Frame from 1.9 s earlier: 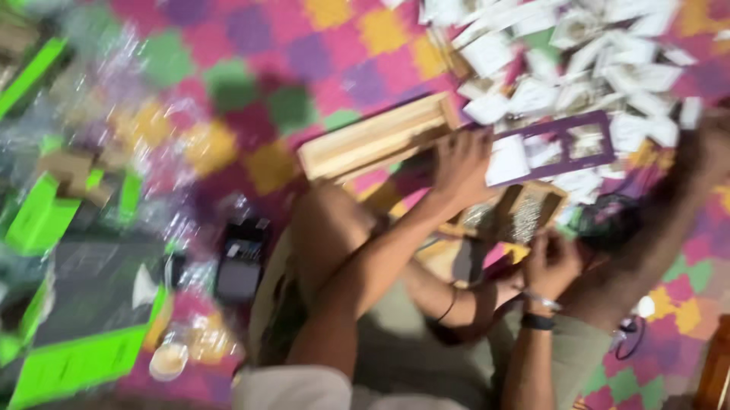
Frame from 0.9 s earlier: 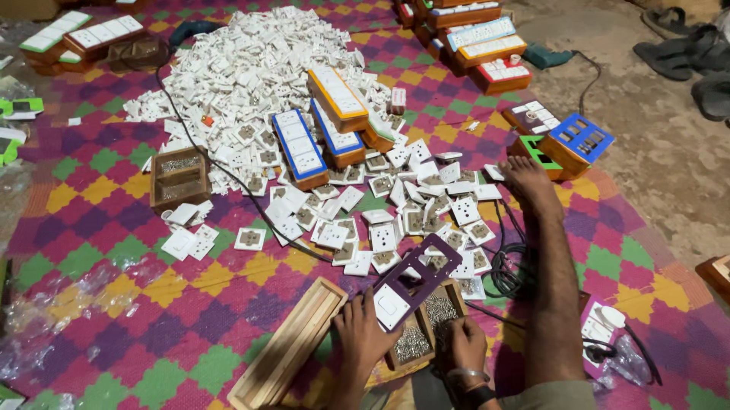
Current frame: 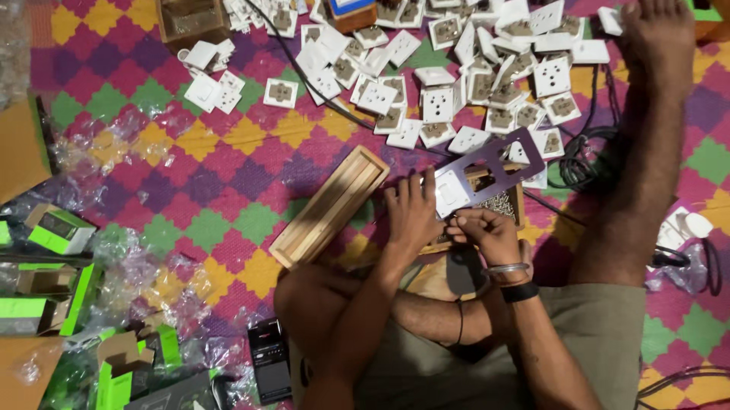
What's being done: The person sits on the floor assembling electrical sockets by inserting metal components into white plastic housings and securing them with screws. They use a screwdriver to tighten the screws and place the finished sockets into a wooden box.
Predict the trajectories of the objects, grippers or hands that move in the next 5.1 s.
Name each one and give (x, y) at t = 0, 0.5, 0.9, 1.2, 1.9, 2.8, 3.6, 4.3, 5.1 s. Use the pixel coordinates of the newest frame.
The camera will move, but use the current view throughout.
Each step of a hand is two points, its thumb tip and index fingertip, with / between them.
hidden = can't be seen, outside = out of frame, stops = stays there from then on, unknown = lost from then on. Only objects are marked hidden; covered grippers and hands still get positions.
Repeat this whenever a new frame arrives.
purple switchboard faceplate with white modules: (476, 179) (486, 180) (481, 172) (465, 164) (466, 172) (496, 207) (510, 213) (463, 168) (473, 174)
left hand: (446, 218)/(427, 166) (446, 218)/(437, 171) (450, 218)/(433, 169) (449, 214)/(418, 164) (449, 218)/(419, 168) (467, 240)/(455, 185) (466, 243)/(470, 191) (447, 209)/(416, 159) (448, 208)/(426, 160)
right hand: (462, 219)/(457, 213) (453, 219)/(462, 228) (460, 213)/(464, 219) (494, 213)/(493, 209) (514, 204)/(515, 211) (493, 206)/(488, 200) (492, 201)/(500, 205) (493, 210)/(495, 205) (491, 199)/(487, 194)

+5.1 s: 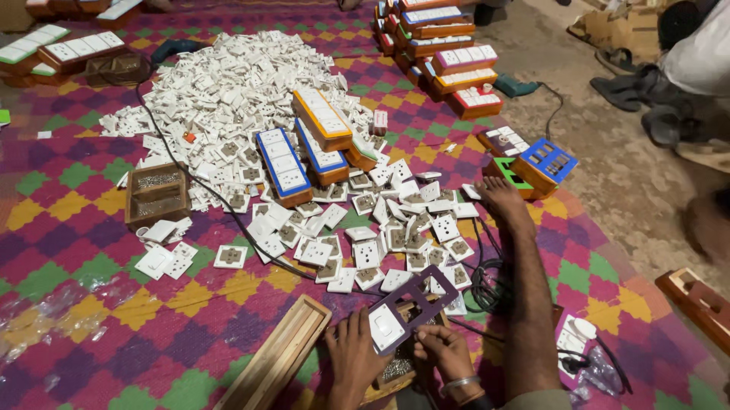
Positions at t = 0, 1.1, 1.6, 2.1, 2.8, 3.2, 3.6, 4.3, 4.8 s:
purple switchboard faceplate with white modules: (404, 312) (418, 330) (428, 324) (432, 349) (409, 325) (416, 314) (429, 322) (392, 357) (380, 320)
left hand: (390, 348)/(362, 305) (399, 375)/(376, 320) (397, 372)/(387, 312) (401, 389)/(398, 331) (406, 371)/(366, 322) (413, 366)/(375, 311) (418, 402)/(421, 345) (393, 384)/(384, 330) (364, 354)/(385, 349)
right hand: (424, 333)/(421, 328) (412, 343)/(412, 341) (404, 335)/(405, 330) (481, 203)/(476, 190) (477, 205)/(471, 191) (464, 261)/(465, 257) (446, 327)/(441, 335) (471, 235)/(472, 234) (480, 201)/(471, 186)

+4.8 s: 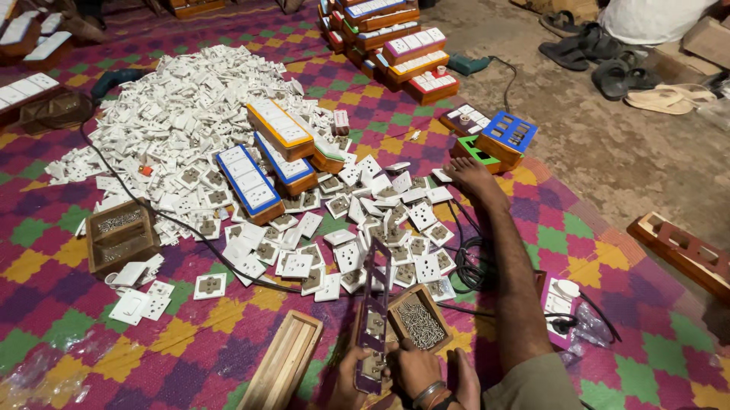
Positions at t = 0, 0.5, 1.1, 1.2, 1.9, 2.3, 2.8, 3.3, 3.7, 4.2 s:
purple switchboard faceplate with white modules: (374, 315) (366, 319) (362, 315) (361, 317) (378, 318) (388, 312) (389, 317) (388, 317) stops
right hand: (454, 178)/(444, 165) (454, 180)/(442, 165) (450, 173)/(438, 160) (450, 173)/(438, 158) (411, 326)/(410, 328) (406, 321)/(403, 323) (408, 321)/(405, 325) (430, 241)/(427, 231) (448, 175)/(439, 161) (450, 172)/(443, 159)

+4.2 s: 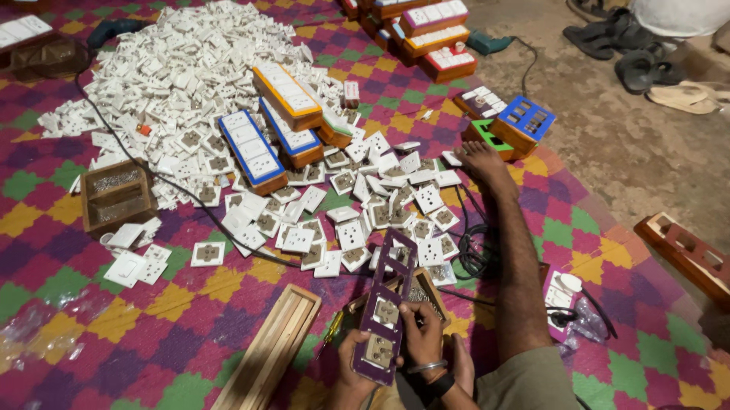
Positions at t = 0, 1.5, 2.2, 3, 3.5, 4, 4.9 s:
purple switchboard faceplate with white modules: (387, 306) (372, 290) (397, 294) (404, 305) stops
left hand: (362, 334)/(386, 327) (356, 326)/(381, 303) (382, 338)/(391, 305) (391, 344)/(399, 307) (394, 354)/(395, 325) (398, 364)/(400, 326) (403, 366)/(396, 348)
right hand: (465, 160)/(459, 145) (395, 341)/(392, 334) (411, 297)/(409, 292) (410, 300)/(407, 296) (408, 299)/(412, 299) stops

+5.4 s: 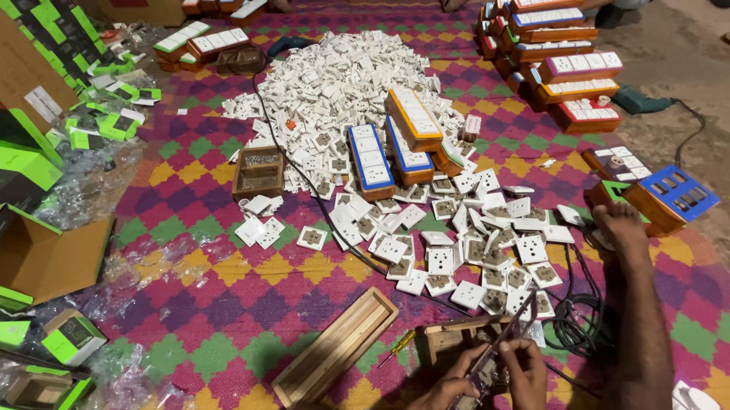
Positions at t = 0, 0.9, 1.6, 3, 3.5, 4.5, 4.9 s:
purple switchboard faceplate with white modules: (494, 355) (477, 351) (497, 350) (446, 309) (466, 312) (461, 316) (462, 320)
left hand: (477, 409)/(470, 388) (476, 380)/(489, 344) (450, 387)/(468, 360) (409, 345)/(425, 325) (426, 347)/(439, 327) (422, 341)/(442, 328) (422, 341)/(450, 336)
right hand: (502, 347)/(508, 350) (487, 351)/(493, 350) (501, 348)/(501, 350) (462, 365)/(461, 364) (469, 350)/(463, 352) stops

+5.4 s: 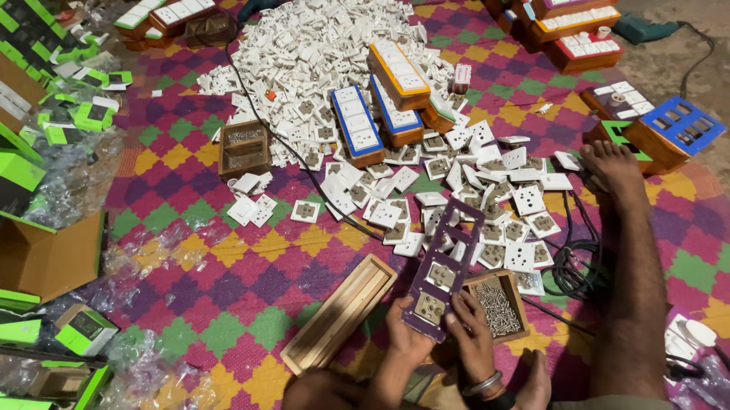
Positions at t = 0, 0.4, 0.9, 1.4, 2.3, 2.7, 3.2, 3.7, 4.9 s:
purple switchboard faceplate with white modules: (444, 269) (446, 267) (438, 264) (436, 264) (459, 281) (483, 295) (490, 302) (488, 304) (484, 298)
left hand: (408, 297)/(433, 285) (409, 297)/(435, 288) (405, 295)/(429, 286) (407, 295)/(420, 278) (429, 312)/(435, 294) (448, 328)/(456, 306) (455, 335)/(464, 313) (455, 335)/(463, 312) (450, 325)/(460, 306)
right hand: (454, 316)/(455, 299) (459, 314)/(461, 293) (461, 315)/(456, 301) (454, 342)/(455, 335) (471, 324)/(471, 315) (482, 319)/(481, 314) (481, 322)/(481, 316) (479, 322)/(483, 316) (524, 244)/(528, 230)

